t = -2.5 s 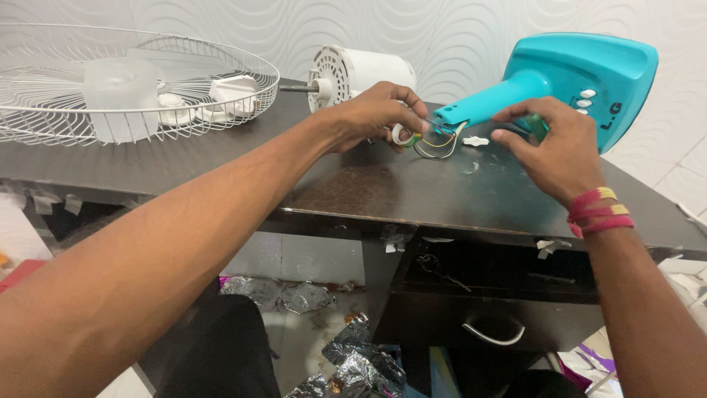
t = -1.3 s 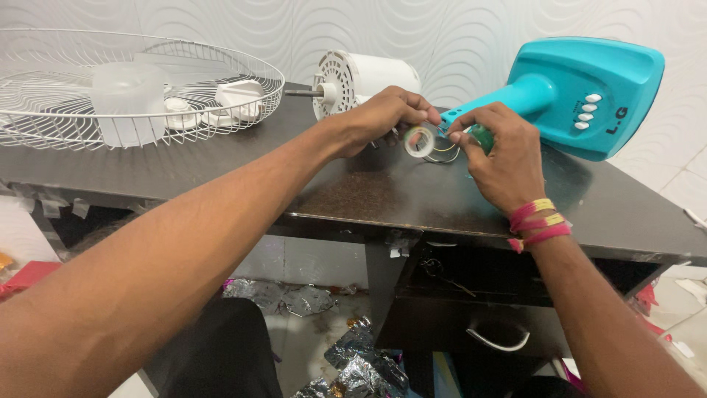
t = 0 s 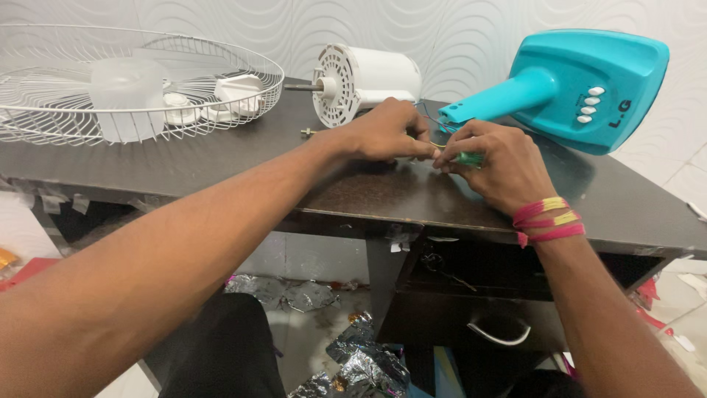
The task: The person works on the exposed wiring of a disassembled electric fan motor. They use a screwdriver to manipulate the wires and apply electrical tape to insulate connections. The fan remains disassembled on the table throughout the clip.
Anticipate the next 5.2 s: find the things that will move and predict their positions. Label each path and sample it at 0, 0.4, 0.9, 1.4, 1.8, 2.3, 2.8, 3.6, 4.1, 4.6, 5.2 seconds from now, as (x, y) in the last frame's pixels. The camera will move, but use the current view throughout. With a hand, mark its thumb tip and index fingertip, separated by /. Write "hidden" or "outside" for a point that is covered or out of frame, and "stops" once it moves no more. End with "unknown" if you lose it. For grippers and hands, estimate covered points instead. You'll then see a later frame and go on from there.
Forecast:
small roll of clear tape: hidden (413, 150) (404, 150) (401, 153) (403, 156) (403, 158) (403, 157) (394, 144) (397, 146) (401, 133) (401, 130)
green-handled screwdriver: (471, 159) (472, 168) (518, 129) (481, 123) (462, 129) (461, 127) (457, 130) (455, 130) (468, 123) (464, 133) (477, 134)
strip of clear tape: hidden hidden hidden hidden hidden hidden hidden (422, 170) (421, 167) (430, 129) (429, 133)
left hand: (432, 155)/(414, 157) (445, 119)/(411, 156) (425, 138)/(412, 157) (421, 144)/(415, 157) (424, 142)/(415, 145) (432, 142)/(415, 150) (426, 143)/(416, 149) (419, 131)/(418, 141) (420, 142)/(417, 146) (417, 130)/(427, 119) (418, 128)/(426, 116)
right hand: (440, 172)/(438, 161) (447, 177)/(433, 167) (544, 72)/(510, 110) (470, 114)/(472, 121) (453, 124)/(455, 125) (452, 118)/(455, 121) (445, 122)/(449, 126) (439, 125)/(445, 130) (459, 111)/(464, 121) (449, 144)/(437, 139) (438, 141)/(446, 144)

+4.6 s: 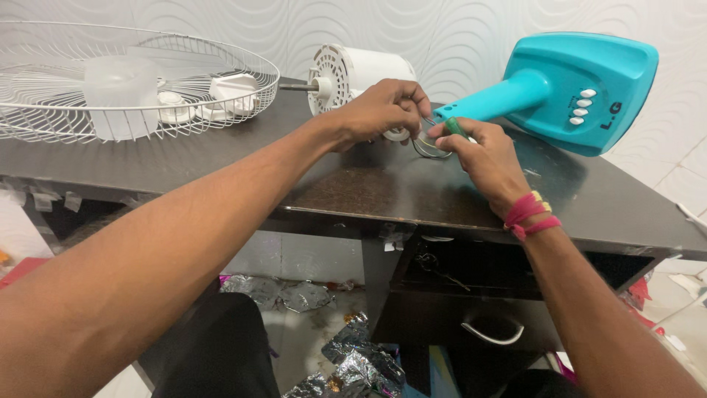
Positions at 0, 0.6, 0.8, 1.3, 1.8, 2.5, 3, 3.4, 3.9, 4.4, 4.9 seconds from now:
green-handled screwdriver: (460, 133) (472, 133) (484, 129) (458, 139) (449, 154) (439, 148) (446, 145) (446, 146) (456, 146) (456, 149) (448, 150)
strip of clear tape: (425, 128) (424, 132) (437, 134) (433, 152) (424, 171) (427, 169) (428, 168) (439, 170) (442, 167) (450, 167) (441, 169)
right hand: (444, 143)/(433, 138) (434, 140)/(441, 144) (443, 134)/(446, 134) (444, 147)/(439, 151) (427, 162)/(437, 154) (428, 166)/(448, 172) (428, 169)/(463, 171) (438, 169)/(463, 172) (439, 169)/(472, 168) (451, 163)/(463, 174) (438, 172)/(467, 170)

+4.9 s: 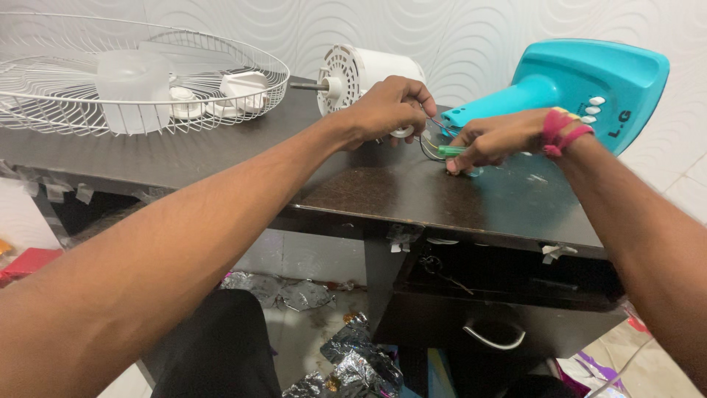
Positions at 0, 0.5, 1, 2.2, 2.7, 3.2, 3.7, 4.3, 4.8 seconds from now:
small roll of clear tape: (402, 129) (403, 130) (402, 131) (410, 127) (423, 120) (414, 132) (417, 147) (412, 157) (412, 157)
green-handled screwdriver: (457, 151) (450, 152) (457, 149) (469, 115) (493, 114) (488, 138) (484, 151) (481, 116) (462, 129)
left hand: (420, 124)/(428, 116) (421, 123)/(428, 117) (421, 122)/(429, 117) (428, 119)/(434, 112) (438, 133)/(434, 126) (430, 133)/(413, 147) (423, 160)/(409, 153) (425, 148)/(410, 153) (425, 147)/(405, 152)
right hand: (448, 174)/(476, 172) (450, 178)/(468, 174) (447, 179)/(467, 168) (434, 128)/(437, 147) (471, 131)/(462, 144) (464, 153)/(464, 167) (456, 174)/(475, 185) (496, 85)/(480, 113) (455, 111)/(453, 133)

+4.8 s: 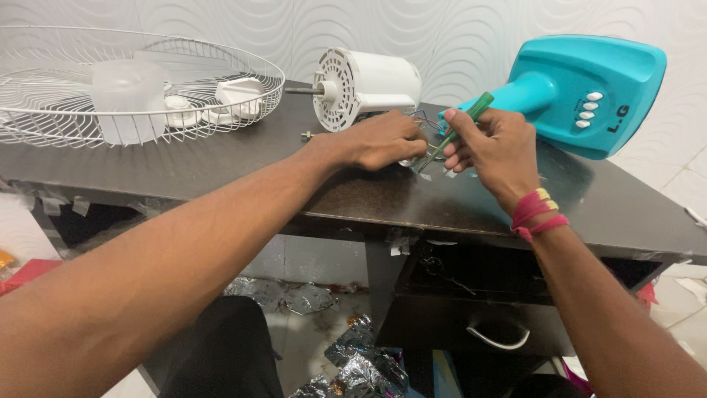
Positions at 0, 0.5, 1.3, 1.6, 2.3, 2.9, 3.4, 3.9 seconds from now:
small roll of clear tape: (408, 159) (409, 159) (414, 126) (411, 107) stops
green-handled screwdriver: (456, 130) (452, 130) (505, 115) (453, 134) (465, 126) (463, 131) (466, 164) (469, 162)
strip of clear tape: (425, 176) (425, 176) (421, 159) (423, 137) (431, 133) (440, 142) (461, 187) (461, 191)
left hand: (421, 149)/(401, 154) (425, 143)/(406, 154) (421, 98)/(419, 131) (417, 83)/(420, 117) (423, 121)/(418, 120) (424, 116)/(416, 124) (424, 84)/(420, 120) (424, 88)/(418, 119)
right hand: (449, 112)/(448, 134) (442, 114)/(442, 135) (496, 106)/(480, 116) (434, 144)/(423, 144) (446, 131)/(436, 144) (458, 140)/(446, 152) (458, 181)/(480, 191) (463, 191)/(496, 187)

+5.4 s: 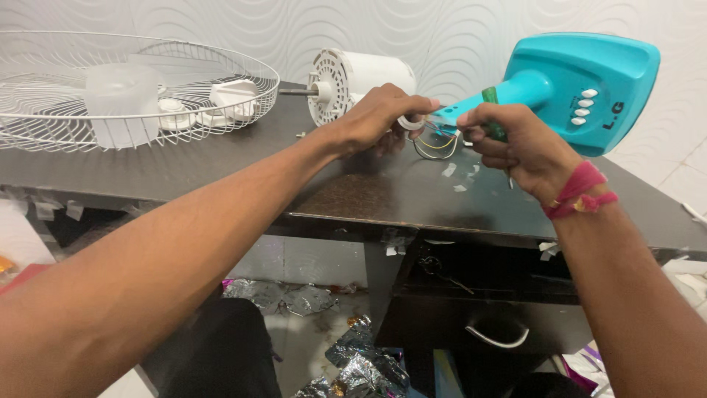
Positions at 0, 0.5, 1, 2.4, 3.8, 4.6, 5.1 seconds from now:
small roll of clear tape: (412, 119) (441, 166) (426, 142) (394, 144) (405, 150) stops
green-handled screwdriver: (496, 127) (487, 136) (492, 131) (476, 135) (465, 119) (458, 134) (457, 132)
left hand: (434, 99)/(412, 134) (421, 132)/(424, 135) (432, 148)/(425, 142) (412, 136)/(413, 140) (411, 167)/(409, 159) (409, 169)/(393, 160) (415, 168)/(394, 162)
right hand: (467, 118)/(478, 131) (451, 144)/(466, 154) (462, 121)/(463, 138) (444, 156)/(456, 170) (471, 92)/(460, 117) (447, 123)/(443, 134) (444, 124)/(441, 137)

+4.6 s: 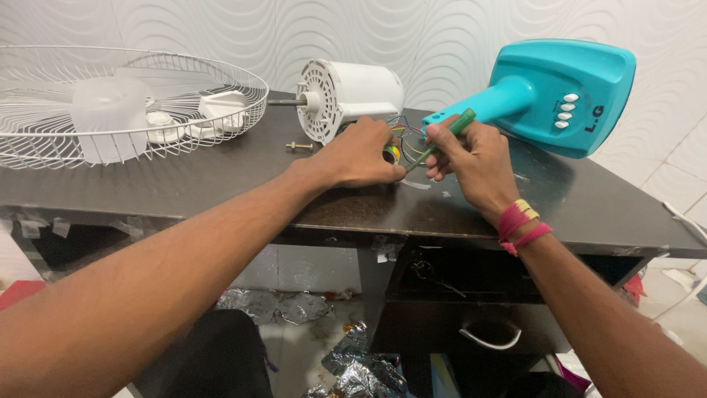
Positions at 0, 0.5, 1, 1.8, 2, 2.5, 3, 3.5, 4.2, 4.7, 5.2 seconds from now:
small roll of clear tape: (391, 155) (393, 153) (382, 150) (389, 133) (390, 133) (405, 148) (369, 124) (368, 130) (369, 131) (370, 134) (364, 120)
green-handled screwdriver: (443, 138) (441, 136) (439, 142) (453, 143) (449, 145) (440, 145) (443, 149) (435, 158) (427, 155) (417, 149) (442, 111)
strip of clear tape: (416, 185) (416, 185) (402, 176) (411, 154) (409, 150) (420, 164) (416, 164) (411, 178) (407, 176) (410, 181) (415, 184)
left hand: (397, 173)/(381, 165) (402, 172)/(382, 166) (396, 147)/(388, 160) (404, 153)/(399, 155) (405, 153)/(400, 154) (417, 166)/(411, 158) (373, 141)/(372, 126) (373, 144)/(371, 129) (372, 148)/(369, 132) (370, 151)/(369, 135) (373, 106)/(377, 128)
right hand: (432, 127)/(428, 138) (428, 129)/(426, 141) (428, 134)/(424, 147) (422, 150)/(419, 154) (419, 155)/(419, 160) (426, 160)/(422, 169) (422, 163)/(419, 169) (418, 176)/(409, 172) (410, 176)/(414, 160) (409, 184)/(425, 180) (409, 123)/(416, 143)

